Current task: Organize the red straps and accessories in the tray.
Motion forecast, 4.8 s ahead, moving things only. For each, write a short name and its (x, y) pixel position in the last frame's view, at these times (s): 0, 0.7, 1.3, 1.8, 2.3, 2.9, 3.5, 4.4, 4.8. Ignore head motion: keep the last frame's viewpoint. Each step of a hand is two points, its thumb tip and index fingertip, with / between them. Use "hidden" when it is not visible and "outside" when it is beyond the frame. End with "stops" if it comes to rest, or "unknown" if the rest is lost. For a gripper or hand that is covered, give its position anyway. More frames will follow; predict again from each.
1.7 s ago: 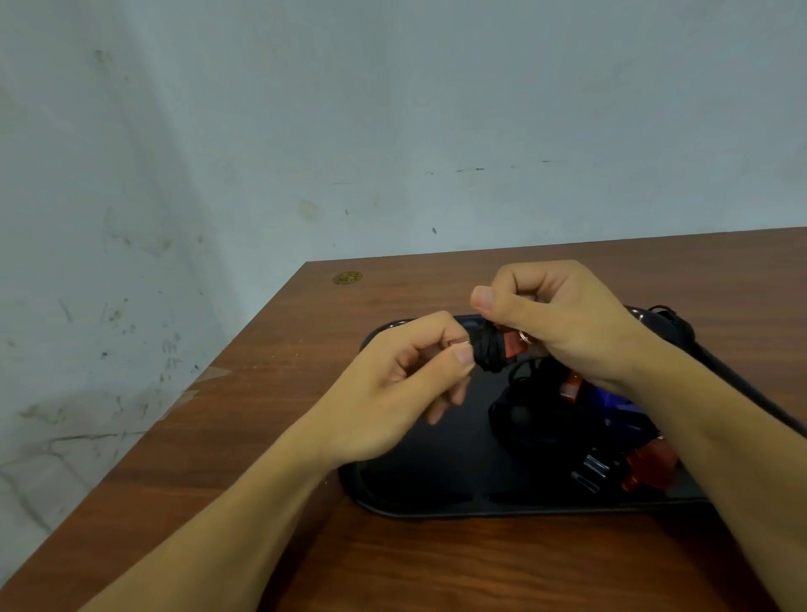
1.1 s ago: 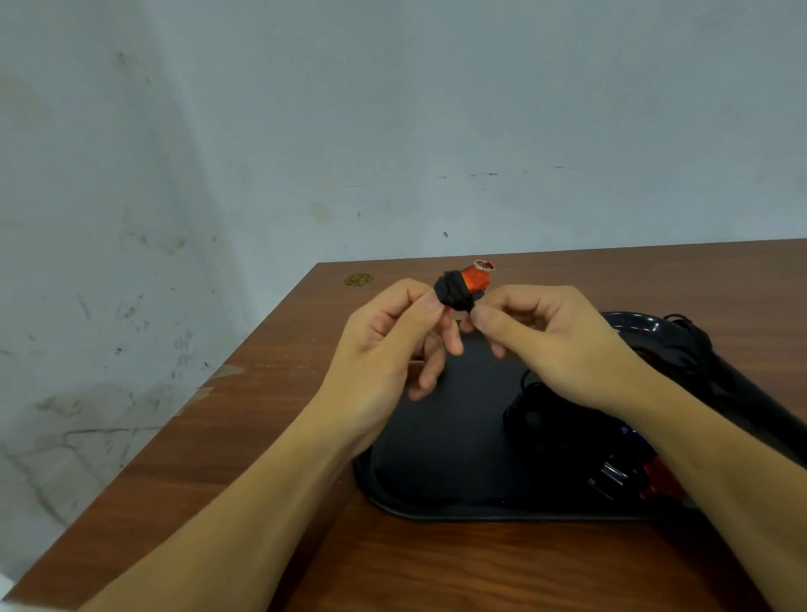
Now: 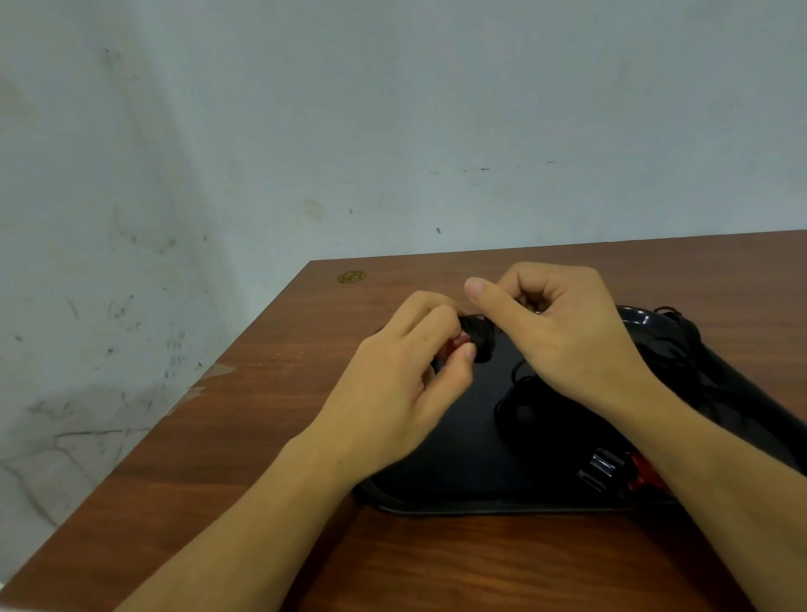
red whistle with black lanyard: (467, 339) (432, 304) (417, 313) (448, 333) (431, 342) (444, 338) (459, 347) (454, 359) (449, 349)
left hand: (470, 341)/(461, 350) (450, 292)/(465, 303) (437, 303)/(427, 326) (466, 345)/(460, 335) (465, 358)/(447, 329) (474, 354)/(457, 325) (485, 366)/(456, 340) (481, 377)/(481, 339) (474, 364)/(449, 328)
right hand: (470, 280)/(495, 328) (451, 278)/(442, 309) (453, 277)/(467, 313) (456, 289)/(445, 320) (439, 337)/(433, 332) (456, 340)/(458, 328) (482, 331)/(457, 324) (488, 343)/(477, 349) (473, 318)/(470, 324)

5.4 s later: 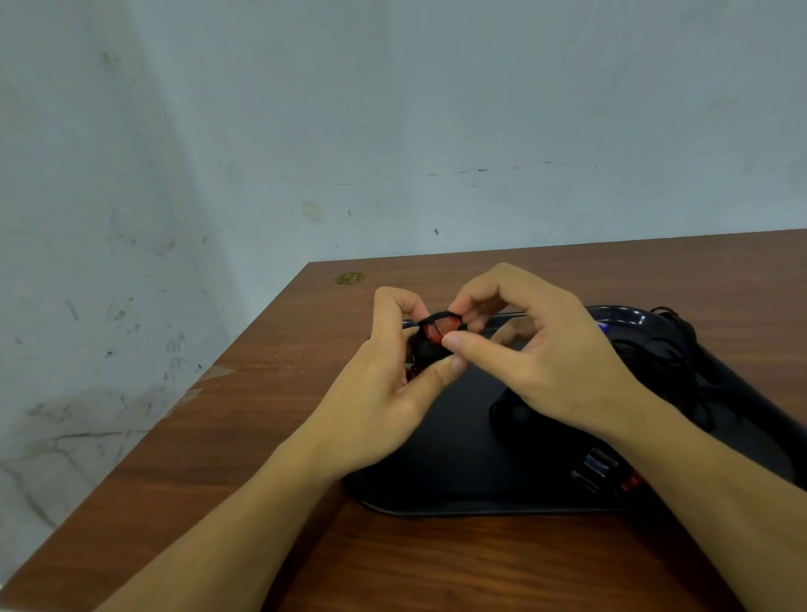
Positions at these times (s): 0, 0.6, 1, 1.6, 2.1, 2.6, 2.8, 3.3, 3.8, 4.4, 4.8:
red whistle with black lanyard: (431, 341) (426, 341) (424, 332) (428, 325) (423, 329) (419, 336) (420, 323) (399, 403) (405, 412) (410, 430) (410, 430)
left hand: (462, 357)/(427, 325) (458, 351)/(427, 328) (446, 337)/(411, 321) (434, 320)/(429, 318) (428, 292)/(429, 360) (435, 304)/(438, 358) (427, 291)/(429, 319) (445, 393)/(401, 406) (454, 388)/(406, 414) (432, 350)/(405, 377) (464, 345)/(445, 378)
right hand: (448, 336)/(452, 316) (449, 335)/(452, 330) (454, 330)/(448, 320) (450, 328)/(444, 319) (440, 329)/(430, 304) (438, 336)/(438, 329) (459, 306)/(459, 279) (470, 315)/(466, 293) (459, 332)/(450, 313) (496, 353)/(473, 361) (534, 402)/(524, 397)

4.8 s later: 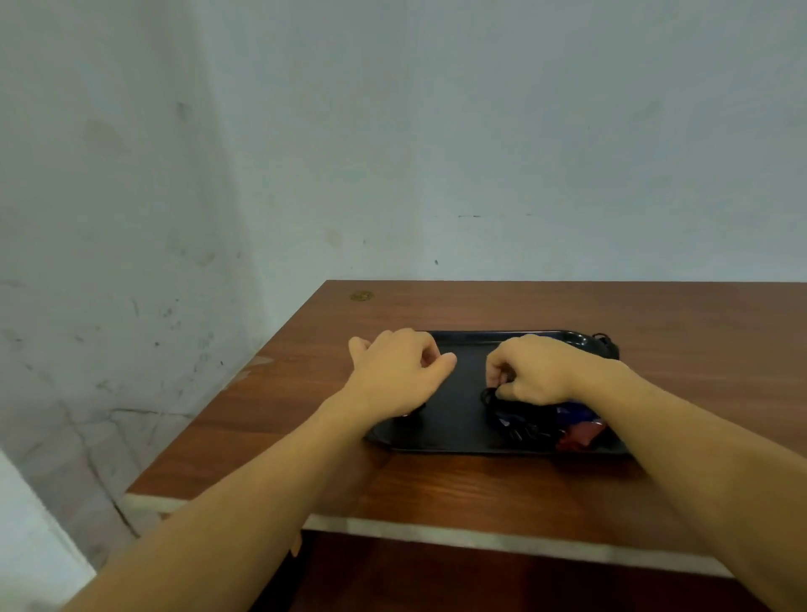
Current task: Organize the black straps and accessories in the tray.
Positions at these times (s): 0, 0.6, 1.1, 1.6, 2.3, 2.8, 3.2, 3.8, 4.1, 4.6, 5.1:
black whistle with black lanyard: (517, 429) (537, 431) (531, 424) (503, 385) (497, 308) (471, 283) (454, 290) (445, 281) (439, 301) (461, 337) (451, 307)
left hand: (448, 346)/(434, 368) (525, 295)/(522, 309) (473, 203)/(491, 223) (504, 344)/(517, 368) (473, 280)/(490, 293) (455, 279)/(467, 275) (454, 304)/(455, 319) (439, 293)/(436, 314) (430, 310)/(421, 322) (449, 337)/(447, 343) (439, 315)/(442, 324)
right hand: (496, 392)/(489, 388) (508, 218)/(506, 225) (505, 240)/(492, 284) (558, 208)/(517, 242) (492, 272)/(464, 307) (470, 278)/(464, 282) (457, 288)/(448, 287) (465, 287)/(454, 296) (444, 328)/(441, 332) (460, 317)/(450, 321) (453, 317)/(451, 334)

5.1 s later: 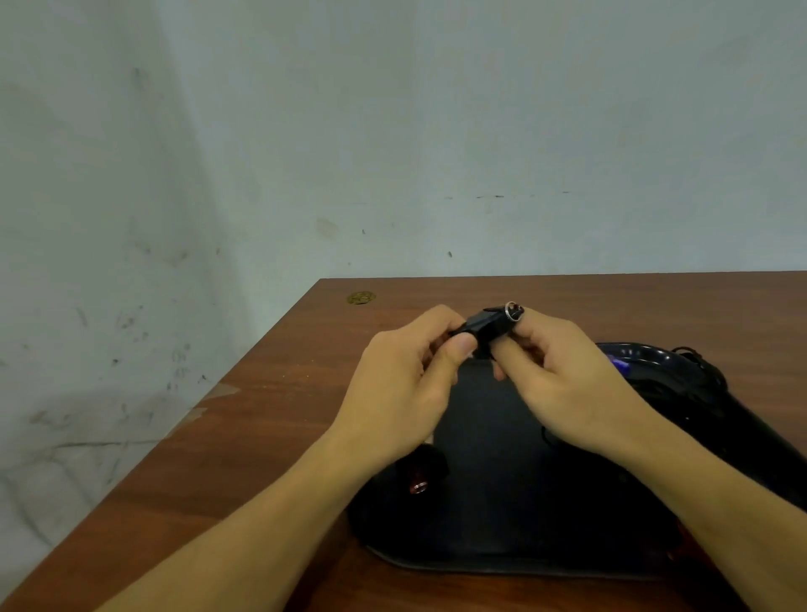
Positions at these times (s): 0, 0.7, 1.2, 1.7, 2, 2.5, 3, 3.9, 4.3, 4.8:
black whistle with black lanyard: (488, 324) (539, 398) (518, 338) (481, 340) (521, 373) (526, 360) (460, 315) (525, 363) (473, 321) (505, 371)
left hand: (467, 335)/(472, 348) (512, 394)/(507, 394) (488, 351)/(503, 360) (466, 348)/(452, 356) (489, 372)/(477, 373) (489, 363)/(500, 370) (436, 328)/(437, 340) (489, 364)/(500, 370) (449, 333)/(452, 351) (483, 376)/(466, 382)
right hand: (487, 337)/(485, 364) (496, 353)/(536, 385) (495, 313)/(511, 354) (492, 338)/(497, 357) (512, 338)/(523, 357) (513, 318)/(527, 379) (480, 363)/(481, 400) (520, 323)/(547, 373) (487, 356)/(480, 384) (505, 338)/(514, 354)

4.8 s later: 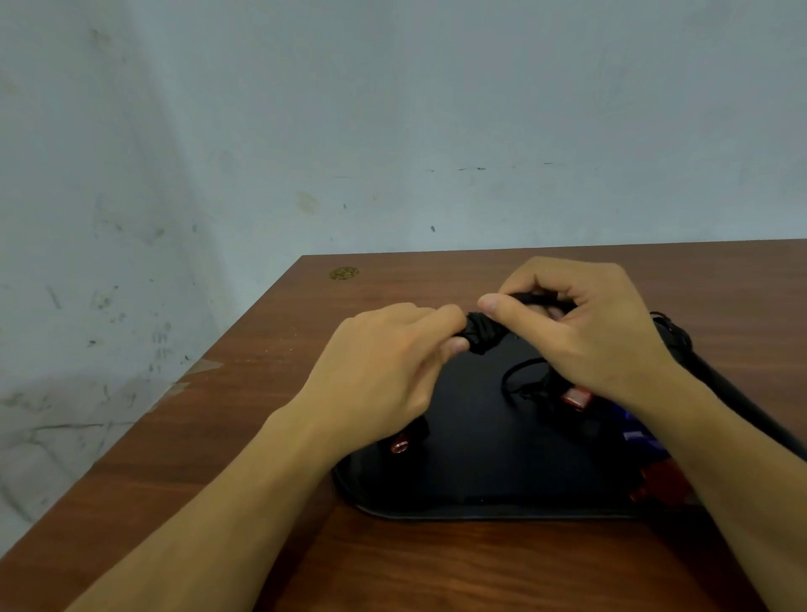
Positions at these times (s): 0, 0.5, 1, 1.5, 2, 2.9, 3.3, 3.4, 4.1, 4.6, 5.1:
black whistle with black lanyard: (482, 332) (503, 331) (459, 284) (448, 301) (457, 296) (450, 317) (446, 315) (446, 315) (453, 319) (455, 307) (444, 300)
left hand: (460, 337)/(445, 345) (470, 332)/(471, 351) (432, 300)/(448, 313) (438, 313)/(423, 330) (443, 318)/(423, 328) (458, 321)/(467, 295) (455, 327)/(448, 306) (456, 325)/(447, 307) (461, 314)/(438, 312) (458, 320)/(438, 302) (440, 301)/(430, 278)
right hand: (482, 300)/(491, 316) (500, 285)/(519, 328) (469, 311)/(466, 338) (474, 304)/(479, 317) (479, 310)/(447, 291) (478, 332)/(450, 309) (473, 324)/(453, 303) (475, 325)/(452, 302) (472, 314)/(456, 284) (482, 300)/(469, 285) (475, 305)/(460, 285)

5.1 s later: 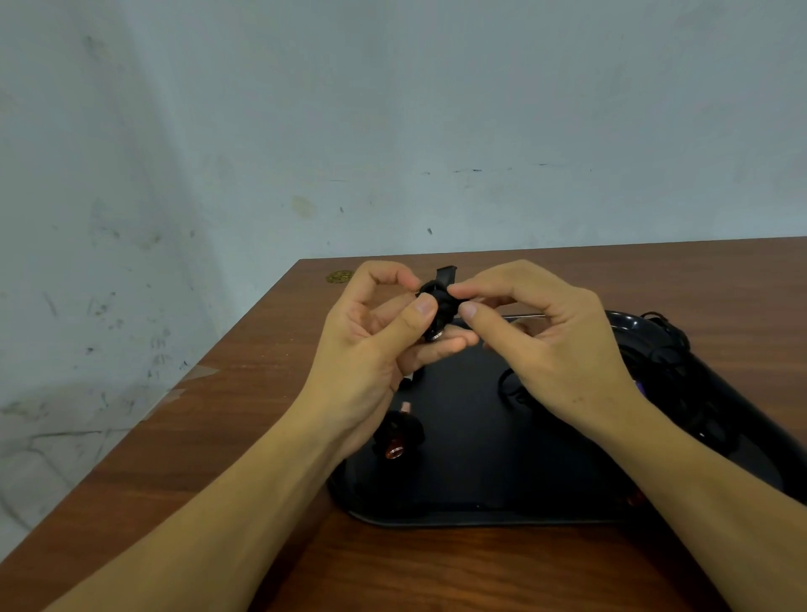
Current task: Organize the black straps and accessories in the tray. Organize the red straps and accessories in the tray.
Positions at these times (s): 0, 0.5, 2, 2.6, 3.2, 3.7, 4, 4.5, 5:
black whistle with black lanyard: (438, 304) (442, 304) (468, 327) (472, 351) stops
red whistle with black lanyard: hidden hidden hidden hidden (580, 396) (593, 400) (570, 359) (528, 307) (472, 321)
left hand: (433, 305)/(423, 282) (431, 303)/(436, 287) (383, 288)/(401, 296) (402, 301)/(412, 327) (410, 305)/(420, 332) (412, 307)/(423, 336) (421, 311)/(429, 339) (446, 303)/(456, 319) (445, 313)/(446, 346)
right hand: (469, 309)/(453, 289) (461, 315)/(466, 301) (486, 328)/(494, 324) (464, 363)/(489, 369) (527, 333)/(529, 340) (583, 386)/(565, 381) (571, 378)/(567, 362) (511, 332)/(522, 299) (463, 341)/(455, 297)

